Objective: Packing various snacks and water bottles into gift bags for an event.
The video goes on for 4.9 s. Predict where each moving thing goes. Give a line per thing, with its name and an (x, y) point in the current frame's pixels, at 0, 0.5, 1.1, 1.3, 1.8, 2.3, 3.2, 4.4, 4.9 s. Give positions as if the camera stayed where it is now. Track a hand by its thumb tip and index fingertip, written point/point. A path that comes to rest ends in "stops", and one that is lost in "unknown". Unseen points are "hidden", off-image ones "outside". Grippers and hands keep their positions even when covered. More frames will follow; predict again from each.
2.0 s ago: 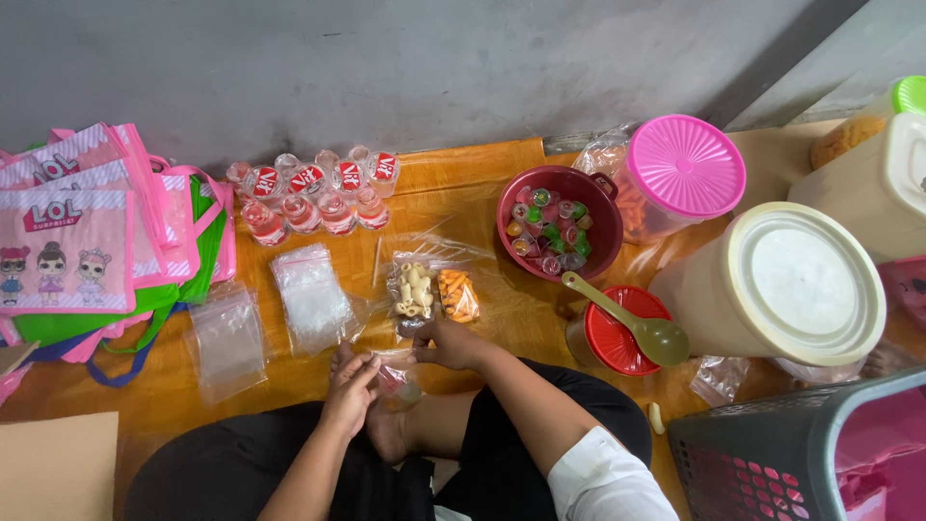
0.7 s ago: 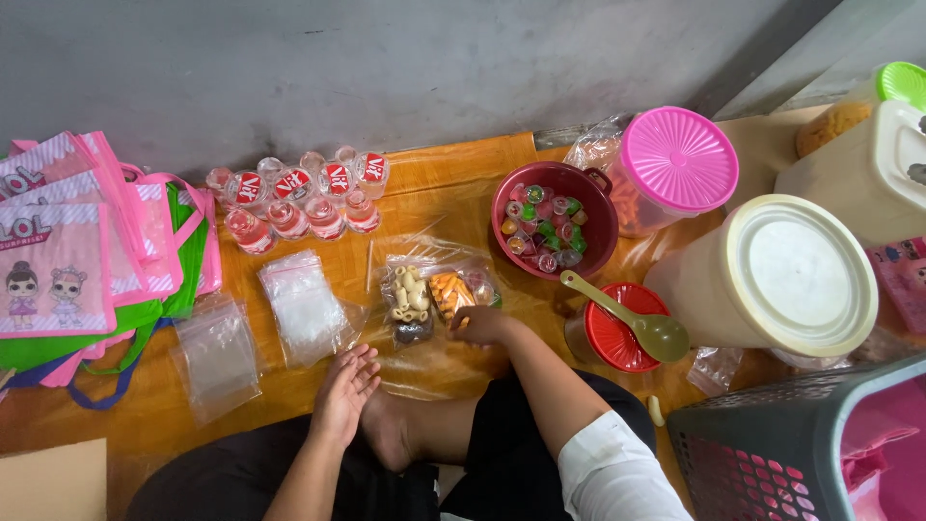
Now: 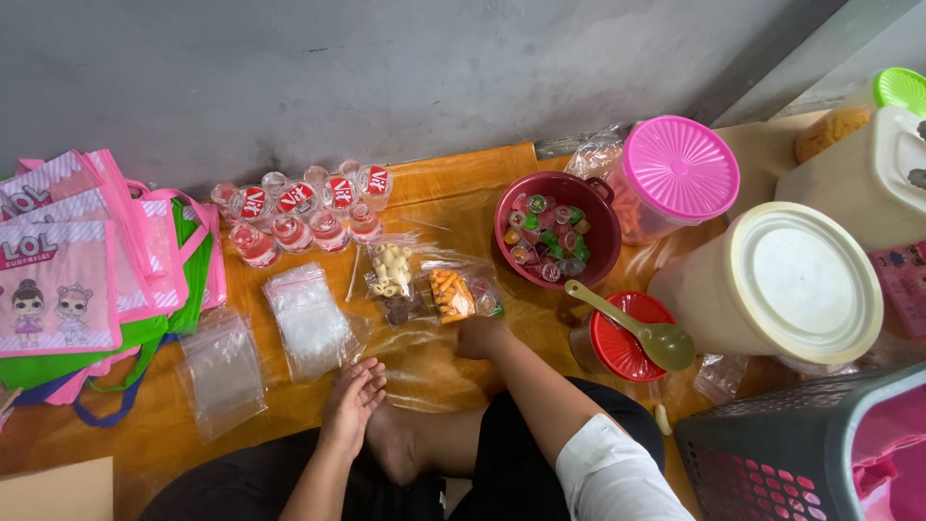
pink LOL gift bag: (51, 287) (51, 287) (51, 287) (31, 292) (209, 298) (452, 355) (459, 376) (458, 351) (453, 355)
left hand: (365, 372)/(372, 362) (282, 338)/(275, 326) (161, 341)/(130, 321) (133, 337)/(100, 328) (166, 400)/(159, 395) (403, 399)/(368, 347) (425, 361)/(444, 354) (388, 356)/(399, 315) (423, 415)/(412, 372)
right hand: (458, 352)/(466, 344) (448, 384)/(449, 341) (445, 383)/(452, 339) (449, 380)/(452, 337) (426, 335)/(436, 273) (506, 343)/(495, 327) (462, 359)/(471, 365) (437, 339)/(426, 340) (420, 375)/(437, 356)

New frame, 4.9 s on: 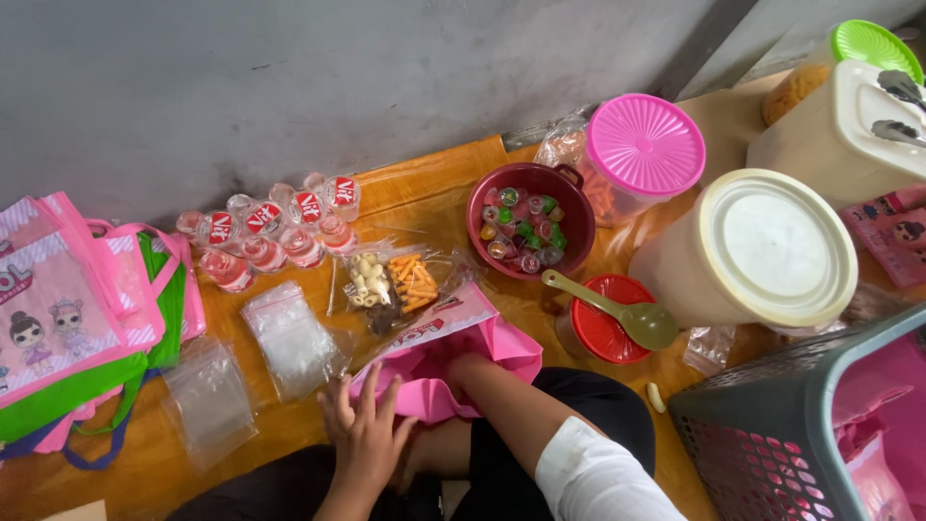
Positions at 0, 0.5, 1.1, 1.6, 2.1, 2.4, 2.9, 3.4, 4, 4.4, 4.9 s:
pink LOL gift bag: (441, 359) (432, 363) (439, 327) (428, 371) (440, 357) (445, 358) (443, 361) (458, 351) (455, 347) (435, 371) (460, 364)
small Vit water bottle: (342, 194) (342, 194) (348, 193) (384, 334) hidden hidden hidden hidden hidden hidden hidden
thin clear straw: (331, 287) (331, 287) (331, 287) (331, 287) (331, 287) (331, 287) (331, 287) (333, 284) (352, 296) hidden hidden
left hand: (415, 424)/(398, 382) (407, 414)/(401, 404) (392, 394)/(400, 380) (388, 403)/(396, 371) (393, 423)/(414, 387) (390, 422)/(401, 373) (384, 426)/(400, 381) (400, 426)/(418, 399) (408, 430)/(412, 436) (402, 405)/(391, 377) (396, 416)/(393, 390)
right hand: (411, 383)/(429, 361) (383, 339)/(360, 317) (342, 212)/(349, 173) (411, 341)/(370, 313) (458, 365)/(449, 339) (461, 371)/(451, 350) (472, 321)/(476, 326) (326, 304)/(320, 284) (347, 309)/(355, 303) (389, 354)/(377, 357) (485, 332)/(484, 323)

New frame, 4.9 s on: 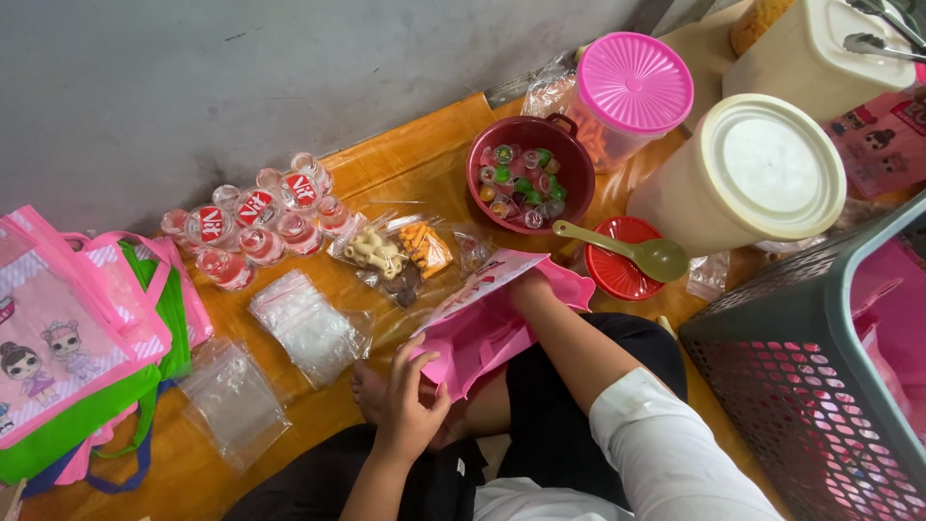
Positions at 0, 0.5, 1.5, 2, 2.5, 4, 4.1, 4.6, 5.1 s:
pink LOL gift bag: (489, 326) (475, 335) (471, 340) (476, 334) (453, 337) (463, 325) (463, 316) (466, 339) (475, 323)
clear packet of jelly cups: (470, 249) (470, 249) (455, 272) hidden hidden hidden hidden hidden hidden
packet of orange snack sticks: (424, 247) (424, 247) (424, 247) (424, 247) (411, 242) (454, 353) (454, 352) (454, 344) hidden
packet of dark brown snacks: (404, 287) (404, 287) (404, 287) (404, 287) (404, 287) (405, 287) (403, 294) (424, 301) (449, 348)
left hand: (440, 384)/(436, 358) (442, 387)/(401, 335) (441, 394)/(413, 328) (442, 394)/(415, 329) (438, 400)/(422, 331) (445, 403)/(437, 341) (439, 401)/(434, 330) (440, 395)/(420, 336) (435, 394)/(421, 335)
right hand: (500, 293)/(497, 285) (492, 262)/(489, 283) (472, 264)/(451, 251) (461, 333)/(441, 325) (412, 270)/(412, 224) (392, 294)/(411, 258) (399, 306)/(409, 264) (447, 320)/(444, 295) (464, 378)/(439, 345)

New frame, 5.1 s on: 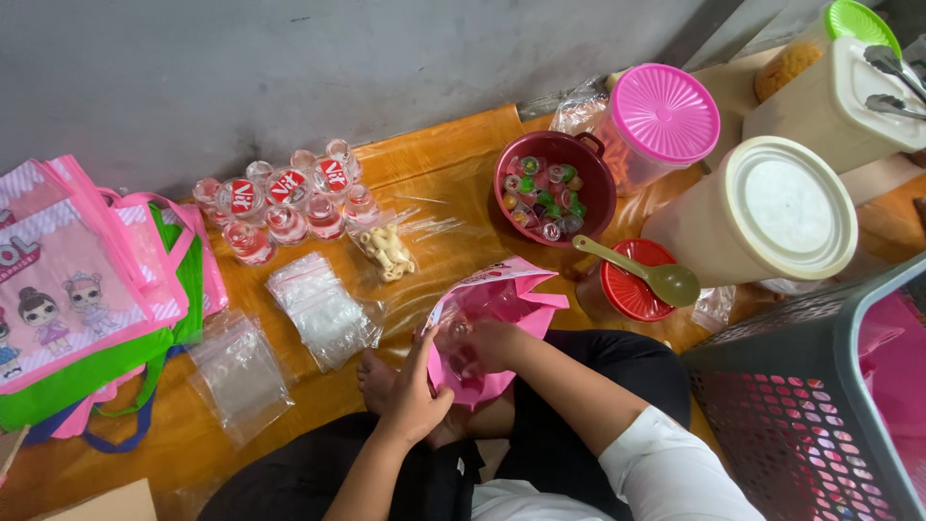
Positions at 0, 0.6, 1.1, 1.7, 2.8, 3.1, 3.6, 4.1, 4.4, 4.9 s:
pink LOL gift bag: (489, 321) (488, 302) (483, 324) (490, 324) (501, 329) (506, 330) (460, 454) outside outside outside
packet of pale curled snacks: (386, 250) (382, 244) (466, 285) (504, 314) hidden hidden hidden hidden hidden hidden
packet of dark brown snacks: (457, 344) hidden hidden (479, 346) hidden hidden hidden hidden hidden hidden
left hand: (441, 386)/(436, 327) (445, 392)/(451, 341) (447, 388)/(466, 339) (431, 354)/(419, 337) (496, 301)/(500, 295) (521, 315)/(511, 303) (431, 402)/(435, 407) outside outside outside
right hand: (469, 375)/(448, 341) (383, 283)/(366, 258) (513, 308)/(469, 290) (544, 350)/(541, 347) (508, 299)/(503, 276) (511, 297)/(512, 291) (431, 377)/(431, 362) outside outside outside

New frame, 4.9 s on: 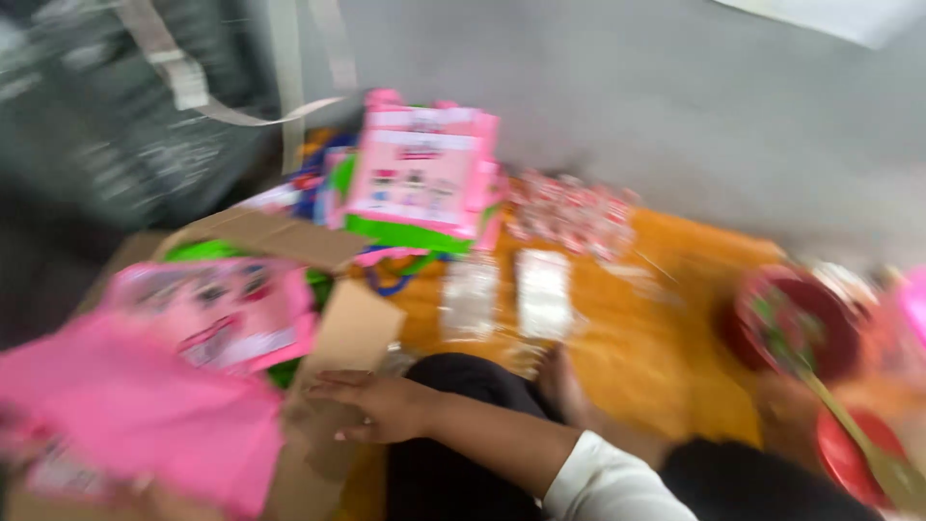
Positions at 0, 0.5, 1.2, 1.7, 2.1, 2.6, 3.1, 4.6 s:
large round cream tub: outside outside outside outside (645, 361) (646, 354) (640, 363) (677, 372)
round cream lid: outside outside outside outside (653, 348) (656, 344) (661, 365) (731, 402)
left hand: (178, 482)/(152, 465) (457, 368)/(442, 334) (511, 358)/(514, 352) (530, 364)/(533, 359) (536, 357)/(540, 351) (606, 320)/(584, 286) (597, 259)/(623, 279) (686, 331)/(688, 328)
right hand: (339, 440)/(307, 395) (824, 364)/(866, 354) outside outside (720, 400)/(713, 369) (669, 263)/(680, 277) (635, 265)/(646, 278) (685, 332)/(714, 335)

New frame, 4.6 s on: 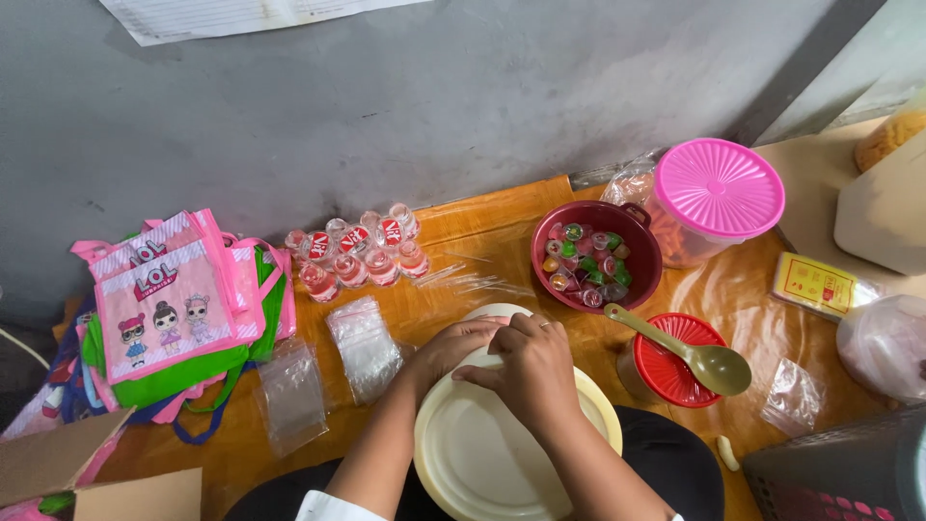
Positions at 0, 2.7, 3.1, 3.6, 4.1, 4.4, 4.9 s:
large round cream tub: (503, 391) (495, 372) stops
round cream lid: (517, 439) (669, 406) (671, 439) (681, 430) stops
empty clear zip bag: (292, 397) (292, 397) (292, 397) (292, 397) (283, 400) (277, 403) (380, 404)
left hand: (500, 342)/(511, 330) (268, 456)/(257, 455) (284, 408)/(258, 415) (293, 425)/(276, 429) (273, 415)/(271, 409) (271, 397)/(267, 402) (371, 403)/(354, 361)
right hand: (469, 366)/(499, 354) (700, 392)/(722, 375) (675, 391)/(690, 362) (491, 371)/(488, 351) (491, 370)/(484, 354) (488, 372)/(484, 355) (508, 348)/(479, 335)

